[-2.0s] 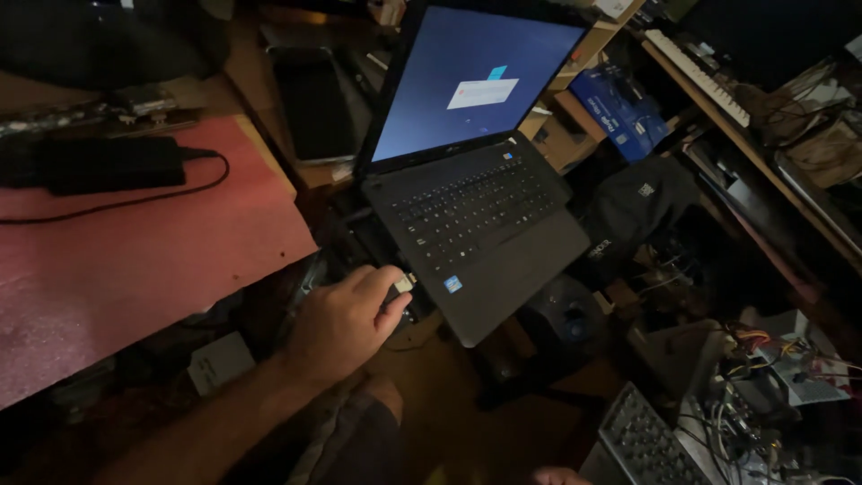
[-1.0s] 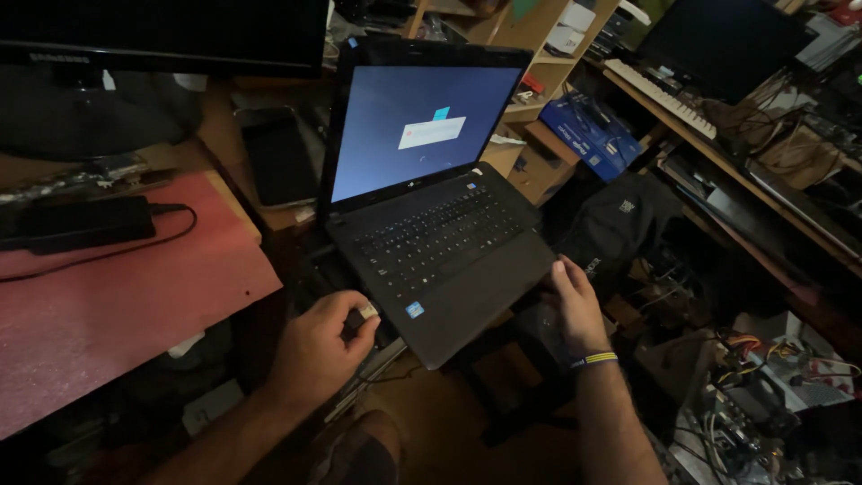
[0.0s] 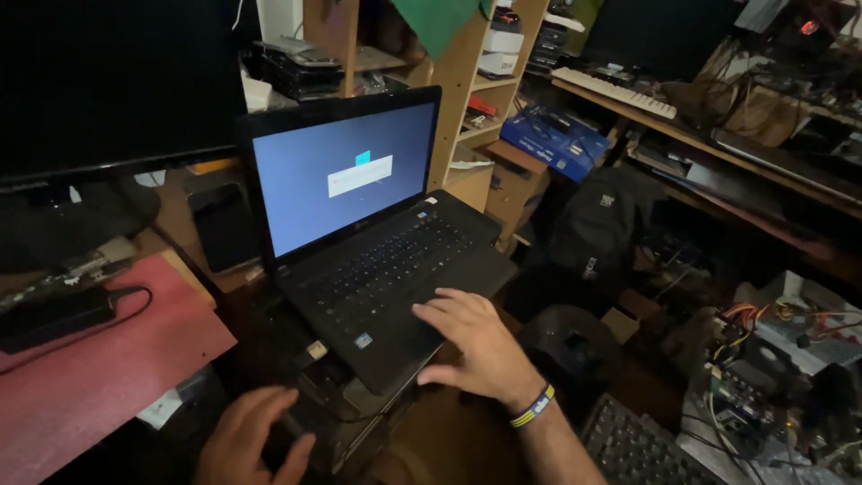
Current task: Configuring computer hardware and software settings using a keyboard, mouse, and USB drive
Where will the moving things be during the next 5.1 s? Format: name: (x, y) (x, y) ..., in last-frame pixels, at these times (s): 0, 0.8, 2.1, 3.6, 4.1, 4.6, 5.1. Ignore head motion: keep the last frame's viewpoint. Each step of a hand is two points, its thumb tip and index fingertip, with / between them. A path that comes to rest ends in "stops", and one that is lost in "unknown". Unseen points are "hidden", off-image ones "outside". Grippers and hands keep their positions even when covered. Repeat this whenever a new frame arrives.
left hand: (310, 432)/(296, 393) (374, 453)/(375, 395) (374, 461)/(373, 392) (370, 459)/(374, 393) (379, 455)/(379, 387) (333, 397)/(322, 350) (324, 375)/(315, 321)
right hand: (418, 381)/(416, 308) (415, 379)/(408, 317) (419, 375)/(422, 305) (425, 400)/(425, 316) unknown

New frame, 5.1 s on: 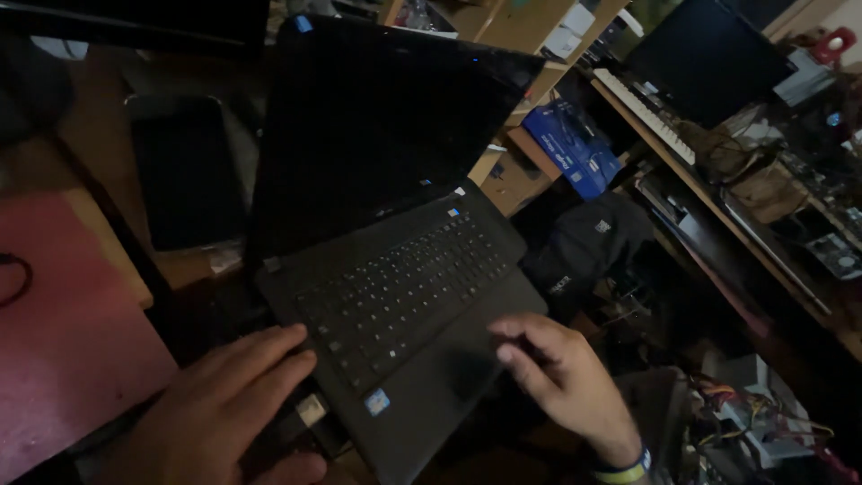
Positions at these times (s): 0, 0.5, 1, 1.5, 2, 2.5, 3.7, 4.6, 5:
left hand: (321, 455)/(315, 356) (332, 455)/(317, 355) (311, 423)/(319, 354) (325, 448)/(319, 353) (334, 450)/(321, 355) (338, 452)/(318, 354) (335, 454)/(318, 352) (326, 456)/(318, 356) (327, 458)/(317, 354)
right hand: (501, 355)/(488, 330) (445, 282)/(420, 245) (435, 281)/(405, 255) (431, 283)/(406, 257) (427, 282)/(405, 259) (424, 282)/(402, 258) (423, 283)/(404, 259) (555, 256)/(551, 229) (520, 294)/(518, 271)

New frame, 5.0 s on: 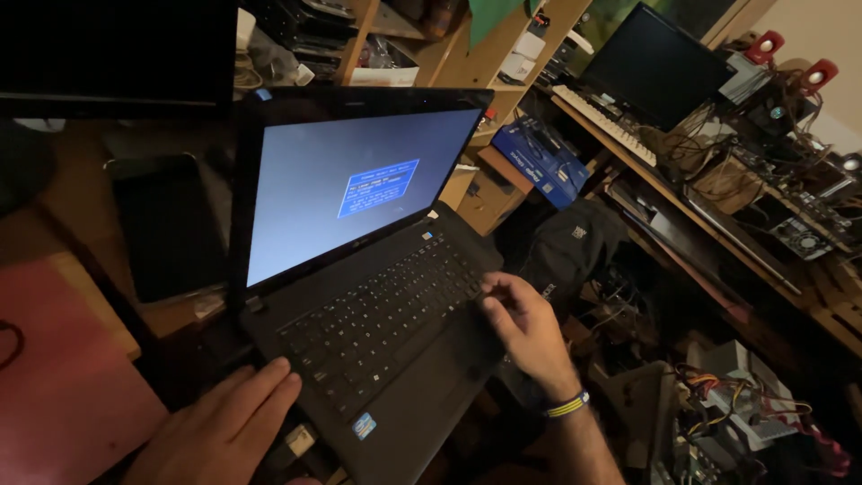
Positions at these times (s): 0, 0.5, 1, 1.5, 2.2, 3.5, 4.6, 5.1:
left hand: (316, 480)/(298, 380) (277, 442)/(295, 382) (274, 437)/(294, 382) (307, 476)/(295, 380) (312, 479)/(296, 382) (273, 449)/(293, 385) (292, 463)/(290, 386) (289, 462)/(294, 384)
right hand: (486, 301)/(483, 280) (491, 309)/(488, 290) (493, 311)/(489, 291) (492, 311)/(489, 293) (492, 311)/(487, 292) (483, 317)/(483, 292) (470, 337)/(481, 289) (468, 335)/(475, 287)

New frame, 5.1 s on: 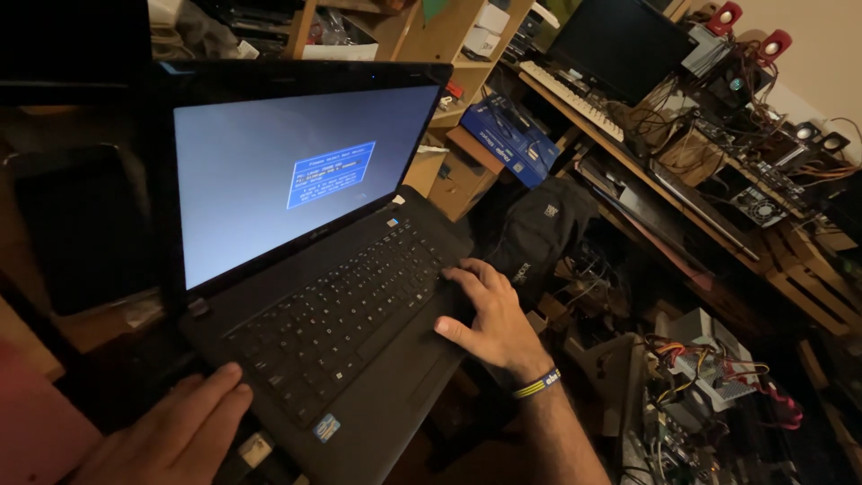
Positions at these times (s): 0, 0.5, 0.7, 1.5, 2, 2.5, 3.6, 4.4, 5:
left hand: (252, 471)/(253, 390) (243, 462)/(252, 388) (217, 440)/(248, 385) outside/(247, 383) (287, 456)/(246, 379) (286, 468)/(238, 386) (305, 471)/(244, 386) stops
right hand: (437, 325)/(444, 274) (424, 300)/(428, 252) (419, 298)/(421, 253) (450, 319)/(447, 280) (442, 326)/(445, 277) (436, 328)/(455, 270) stops

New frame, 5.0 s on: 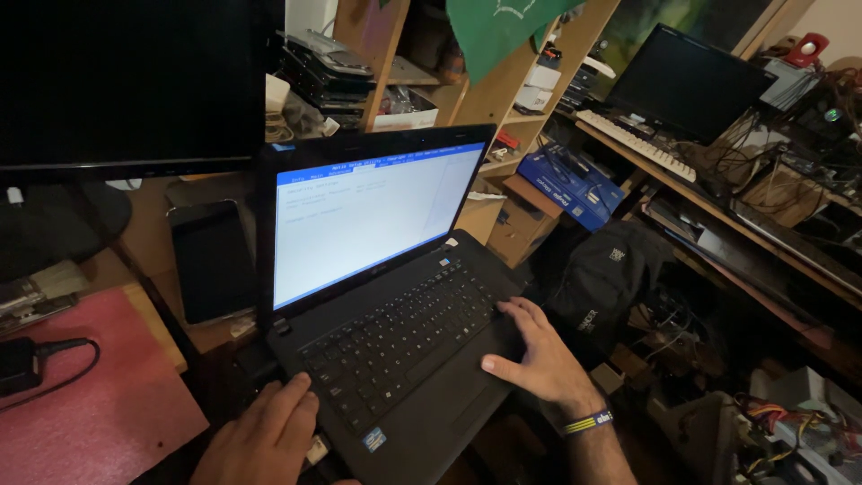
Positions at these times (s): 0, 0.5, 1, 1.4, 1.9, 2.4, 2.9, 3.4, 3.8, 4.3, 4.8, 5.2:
left hand: (361, 478)/(315, 395) (361, 480)/(315, 394) outside/(311, 394) outside/(309, 395) outside/(307, 394) outside/(305, 394) outside/(305, 395) outside/(305, 393) outside/(301, 392) outside/(299, 391) stops

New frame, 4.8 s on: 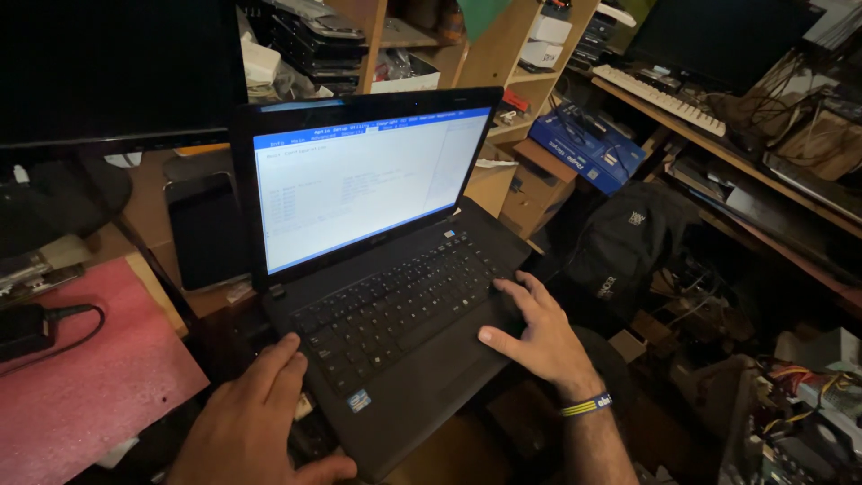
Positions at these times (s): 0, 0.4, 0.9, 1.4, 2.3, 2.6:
right hand: (482, 333)/(495, 283) (482, 333)/(495, 283) (481, 333)/(496, 281) (482, 334)/(496, 282) (480, 337)/(485, 260) (482, 338)/(481, 259)

